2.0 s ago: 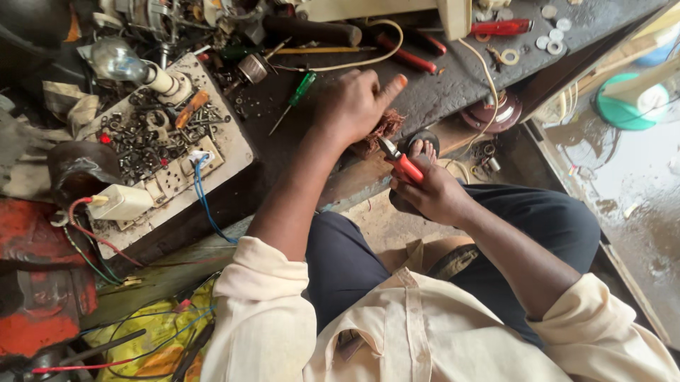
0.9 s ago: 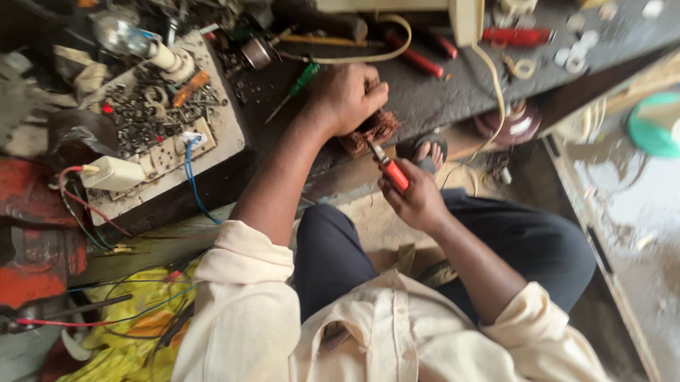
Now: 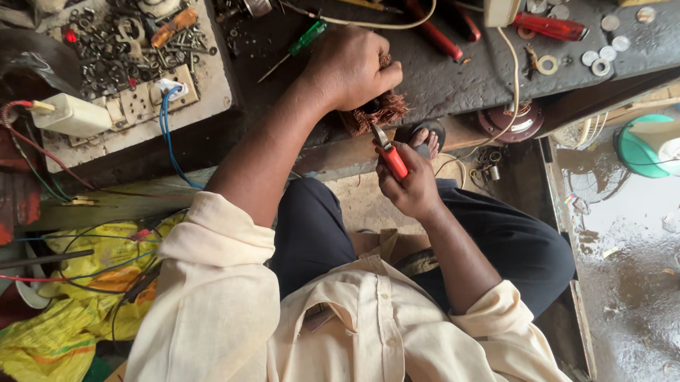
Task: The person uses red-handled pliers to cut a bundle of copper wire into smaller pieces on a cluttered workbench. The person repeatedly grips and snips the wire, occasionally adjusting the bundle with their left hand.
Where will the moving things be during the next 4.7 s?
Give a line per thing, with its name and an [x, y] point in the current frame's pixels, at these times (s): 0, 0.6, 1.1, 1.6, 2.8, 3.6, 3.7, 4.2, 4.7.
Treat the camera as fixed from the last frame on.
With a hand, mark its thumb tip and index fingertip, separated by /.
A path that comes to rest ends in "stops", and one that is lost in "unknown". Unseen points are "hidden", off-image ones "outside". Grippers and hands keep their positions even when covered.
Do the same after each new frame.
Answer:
red-handled cutting pliers: [389, 154] [392, 159] [388, 168] [389, 204] [407, 159] [396, 158] stops
copper wire bundle on a motor core: [373, 102] [373, 107] [385, 110] [392, 101] [395, 103] [380, 109] stops
left hand: [397, 69]/[374, 70] [404, 77]/[383, 79] [410, 81]/[389, 80] [412, 72]/[390, 74] [416, 73]/[393, 79] [409, 77]/[384, 79] [412, 77]/[386, 80] [410, 80]/[389, 81] [404, 81]/[382, 84]
right hand: [382, 170]/[382, 154] [384, 176]/[377, 162] [380, 181]/[373, 167] [393, 239]/[385, 201] [406, 183]/[403, 160] [382, 181]/[380, 163] [383, 182]/[381, 158] [380, 184]/[381, 169] [384, 182]/[381, 169]

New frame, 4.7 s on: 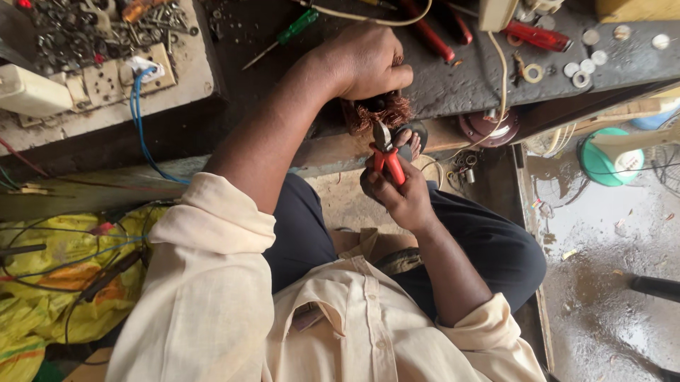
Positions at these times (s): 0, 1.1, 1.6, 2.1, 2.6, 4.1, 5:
left hand: [402, 72]/[378, 74] [413, 70]/[388, 72] [413, 69]/[390, 70] [411, 66]/[392, 67] [410, 64]/[381, 72] [377, 127]/[379, 118] [375, 131]/[373, 83]
right hand: [375, 178]/[372, 164] [373, 172]/[378, 155] [376, 164]/[381, 149] [366, 151]/[372, 142] [379, 163]/[371, 148] [386, 172]/[371, 165] [381, 187]/[369, 173]

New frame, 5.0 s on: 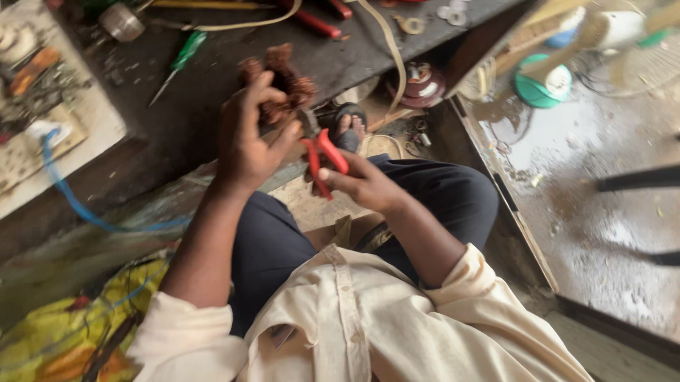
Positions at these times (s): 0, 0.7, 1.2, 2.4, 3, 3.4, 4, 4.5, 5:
copper wire bundle on a motor core: [276, 87] [275, 92] [275, 92] [273, 94] [275, 96] [276, 96] [274, 98] [275, 98] [295, 96]
left hand: [296, 123]/[272, 80] [286, 128]/[269, 88] [286, 128]/[272, 91] [289, 128]/[276, 97] [290, 129]/[278, 98] [289, 130]/[278, 101] [290, 132]/[279, 104] [291, 132]/[281, 105] [317, 69]/[287, 47]
right hand: [323, 173]/[311, 165] [337, 171]/[317, 159] [335, 180]/[328, 156] [335, 165]/[332, 146] [331, 168]/[316, 146] [333, 170]/[318, 144] [330, 179]/[311, 138] [333, 169]/[322, 142] [325, 167]/[318, 164]

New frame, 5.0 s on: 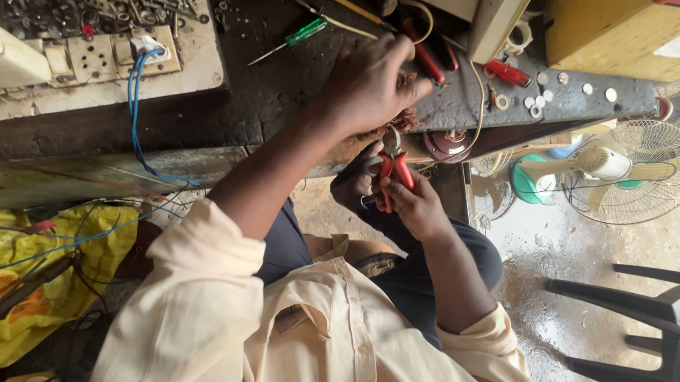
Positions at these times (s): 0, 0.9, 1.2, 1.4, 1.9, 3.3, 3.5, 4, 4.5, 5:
red-handled cutting pliers: [394, 161] [392, 161] [397, 172] [447, 158] [394, 173] [391, 165] [390, 162] [390, 165] [387, 160] [400, 155]
left hand: [428, 91]/[406, 60] [417, 77]/[391, 88] [417, 77]/[391, 85] [418, 77]/[393, 81] [414, 77]/[391, 83] [411, 80]/[387, 88] [411, 82]/[391, 88] [414, 86]/[397, 89] [419, 78]/[397, 79] [414, 77]/[396, 76]
right hand: [385, 179]/[375, 173] [373, 169]/[369, 164] [399, 180]/[381, 173] [431, 174]/[414, 164] [390, 203]/[383, 191] [375, 185]/[373, 178] [376, 183]/[376, 172] [373, 177]/[375, 165] [383, 177]/[371, 167] [392, 178]/[383, 171]

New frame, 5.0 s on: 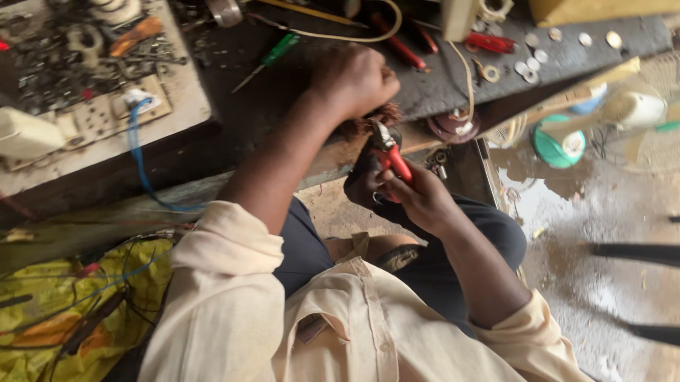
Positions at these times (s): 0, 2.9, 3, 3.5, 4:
red-handled cutting pliers: [391, 153] [378, 164] [375, 158] [377, 145] [388, 137]
copper wire bundle on a motor core: [370, 109] [344, 90] [344, 90] [360, 97] [359, 86]
right hand: [386, 178]/[378, 170] [357, 169]/[357, 158] [356, 162]/[357, 155] [372, 157]/[362, 156] [405, 147]/[369, 156]

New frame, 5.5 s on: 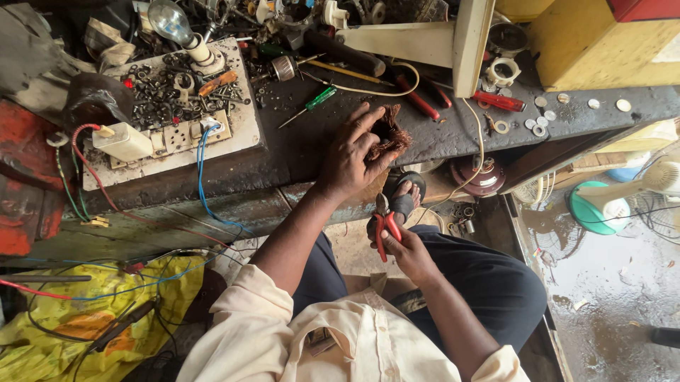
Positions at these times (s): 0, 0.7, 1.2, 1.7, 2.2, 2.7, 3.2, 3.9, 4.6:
red-handled cutting pliers: [384, 223] [381, 225] [382, 226] [406, 198] [402, 185] [405, 186] [405, 189] [402, 191] [398, 195]
copper wire bundle on a motor core: [384, 136] [383, 134] [385, 136] [388, 138] [388, 139] [388, 141] [390, 142] [388, 144] [386, 153]
left hand: [395, 154]/[376, 143] [390, 155]/[377, 142] [381, 151]/[375, 140] [383, 157]/[380, 145] [380, 165]/[379, 149] [384, 166]/[379, 149] [384, 168]/[380, 152] [405, 133]/[387, 118] [429, 121]/[392, 131]
right hand: [384, 233]/[375, 232] [381, 236]/[373, 235] [382, 246]/[375, 237] [403, 221]/[401, 207] [399, 205]/[402, 190] [409, 201]/[406, 192] [401, 202]/[397, 203] [392, 206]/[394, 210] [387, 212]/[387, 200]

